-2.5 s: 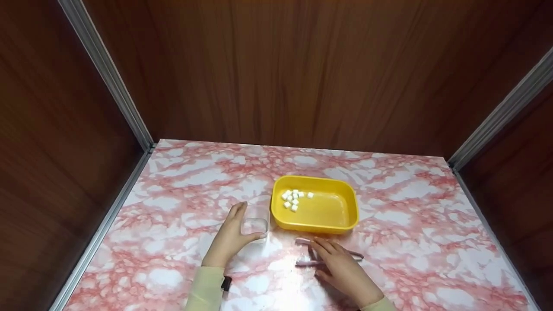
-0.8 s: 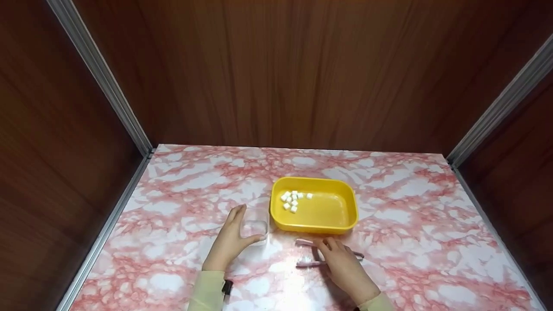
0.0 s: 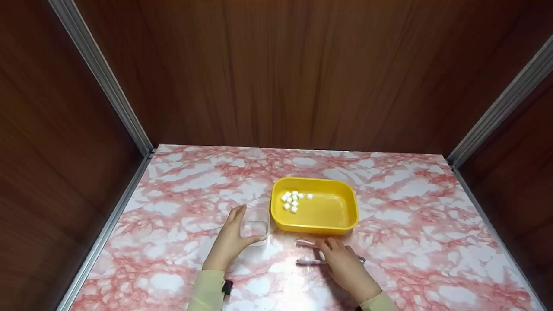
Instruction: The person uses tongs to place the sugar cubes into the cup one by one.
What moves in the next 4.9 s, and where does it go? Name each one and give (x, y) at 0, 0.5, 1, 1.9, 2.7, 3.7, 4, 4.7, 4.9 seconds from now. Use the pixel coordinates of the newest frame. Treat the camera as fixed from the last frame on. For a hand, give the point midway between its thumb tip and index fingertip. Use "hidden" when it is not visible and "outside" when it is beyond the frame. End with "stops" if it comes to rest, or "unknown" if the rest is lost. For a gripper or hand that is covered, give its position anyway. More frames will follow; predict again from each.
metal tongs: (329, 256) (331, 258) (331, 262) (331, 260) (341, 260) (351, 235) (354, 223) (352, 207) (351, 205)
right hand: (326, 250) (326, 256) (327, 259) (320, 256) (330, 261) (341, 233) (344, 222) (341, 207) (341, 205)

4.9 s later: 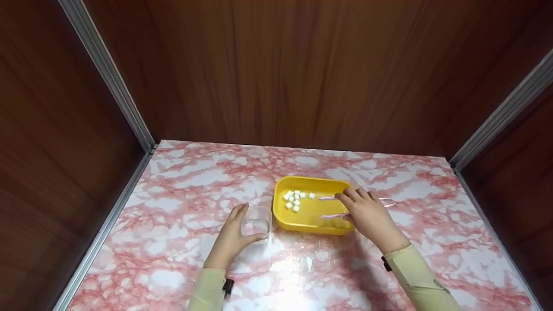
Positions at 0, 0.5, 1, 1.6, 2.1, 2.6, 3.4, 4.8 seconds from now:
metal tongs: (354, 206) (349, 199) (345, 191) (342, 187) stops
right hand: (344, 205) (342, 199) (337, 193) (330, 190) (330, 187) (330, 188) (327, 189) (326, 195)

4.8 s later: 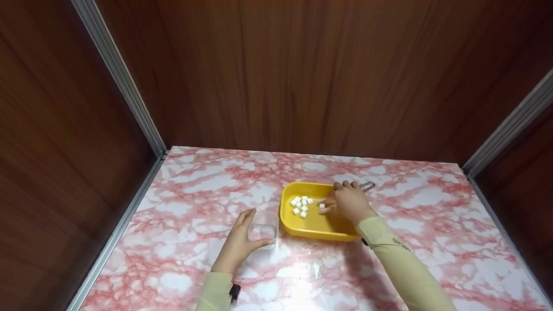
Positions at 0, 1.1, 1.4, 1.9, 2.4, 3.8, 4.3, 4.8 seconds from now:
metal tongs: (347, 195) (348, 196) (350, 196) (351, 196) (351, 196) (340, 196) (335, 197) (323, 200)
white sugar cube: (322, 206) (323, 207) (324, 206) (325, 205) (324, 204) (312, 206) (305, 208) (294, 212)
right hand: (333, 201) (337, 200) (339, 198) (341, 196) (341, 197) (330, 199) (323, 200) (312, 204)

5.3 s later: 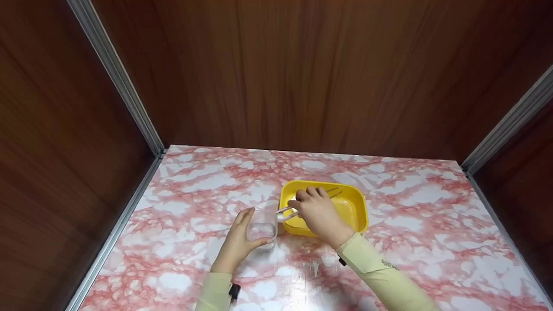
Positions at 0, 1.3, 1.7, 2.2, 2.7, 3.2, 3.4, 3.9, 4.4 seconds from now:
metal tongs: (309, 203) (295, 211) (294, 210) (293, 211) (294, 211) (297, 210) (300, 208) (313, 200) (324, 196)
white sugar cube: (280, 216) (268, 226) (267, 226) (267, 226) (252, 231) stops
right hand: (298, 207) (284, 216) (283, 216) (284, 217) (283, 219) (284, 215) (291, 209) (302, 202) (313, 197)

